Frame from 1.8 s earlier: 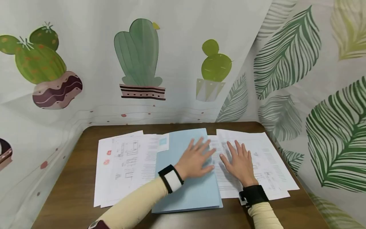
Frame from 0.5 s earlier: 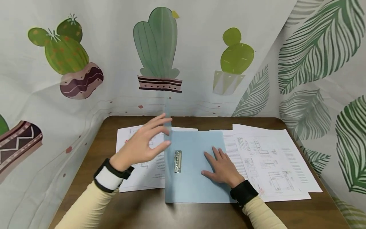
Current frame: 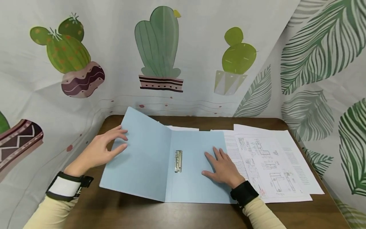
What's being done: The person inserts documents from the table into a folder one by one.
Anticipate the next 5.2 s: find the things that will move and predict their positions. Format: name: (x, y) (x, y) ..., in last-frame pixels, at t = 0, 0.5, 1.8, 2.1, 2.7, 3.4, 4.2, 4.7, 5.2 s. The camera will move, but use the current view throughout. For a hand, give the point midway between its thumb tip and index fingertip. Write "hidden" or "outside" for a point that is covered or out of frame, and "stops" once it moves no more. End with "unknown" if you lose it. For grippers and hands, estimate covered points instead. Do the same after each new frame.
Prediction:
left hand: (125, 144) (130, 159) (169, 168) stops

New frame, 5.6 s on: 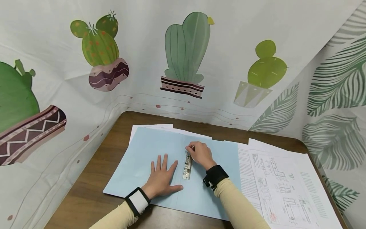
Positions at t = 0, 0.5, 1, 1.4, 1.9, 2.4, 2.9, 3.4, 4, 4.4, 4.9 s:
right hand: (184, 149) (185, 150) (186, 150) (186, 150) (187, 147) (199, 141) (230, 144) (267, 158) (296, 179) (293, 184) (294, 185)

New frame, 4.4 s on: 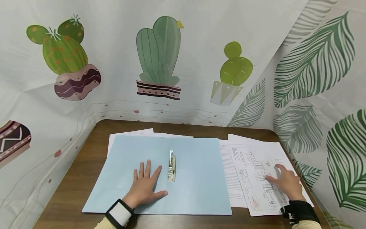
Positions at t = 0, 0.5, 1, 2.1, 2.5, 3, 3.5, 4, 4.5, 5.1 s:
technical drawing sheet with red stamp: (262, 177) (263, 178) (262, 177) (265, 176) (276, 164) (263, 156) (233, 161) (214, 167) (205, 168) (205, 168)
right hand: (269, 171) (270, 172) (277, 168) (287, 166) (301, 155) (287, 150) (251, 152) (230, 157) (221, 159) (221, 159)

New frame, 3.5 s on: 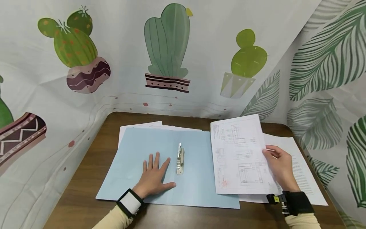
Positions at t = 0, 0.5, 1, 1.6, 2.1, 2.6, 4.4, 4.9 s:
technical drawing sheet with red stamp: (242, 156) (222, 162) (213, 162) (213, 162) (210, 162) (209, 162) (206, 164) (206, 165)
right hand: (262, 147) (240, 152) (230, 154) (230, 154) (227, 154) (225, 154) (223, 161) (223, 161)

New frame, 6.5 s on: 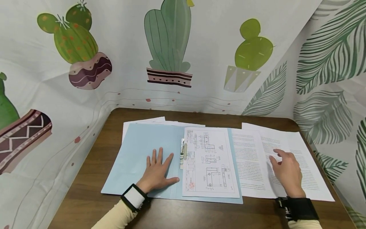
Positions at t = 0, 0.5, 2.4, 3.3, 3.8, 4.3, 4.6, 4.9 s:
printed text sheet: (307, 165) (307, 165) (307, 165) (307, 165) (295, 162) (294, 160) stops
right hand: (270, 155) (287, 160) (304, 169) (303, 169) (304, 169) (315, 166) (317, 168) (318, 167)

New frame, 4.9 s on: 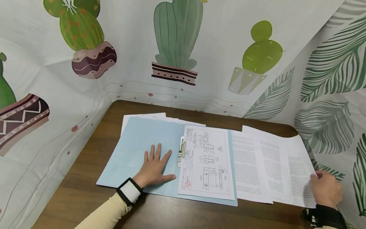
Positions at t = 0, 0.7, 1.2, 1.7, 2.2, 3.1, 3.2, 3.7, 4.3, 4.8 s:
printed text sheet: (300, 170) (311, 163) (301, 158) (292, 153) (282, 148) (233, 156) (229, 156) (218, 159) (211, 161) (208, 161)
right hand: (315, 175) (348, 167) unknown

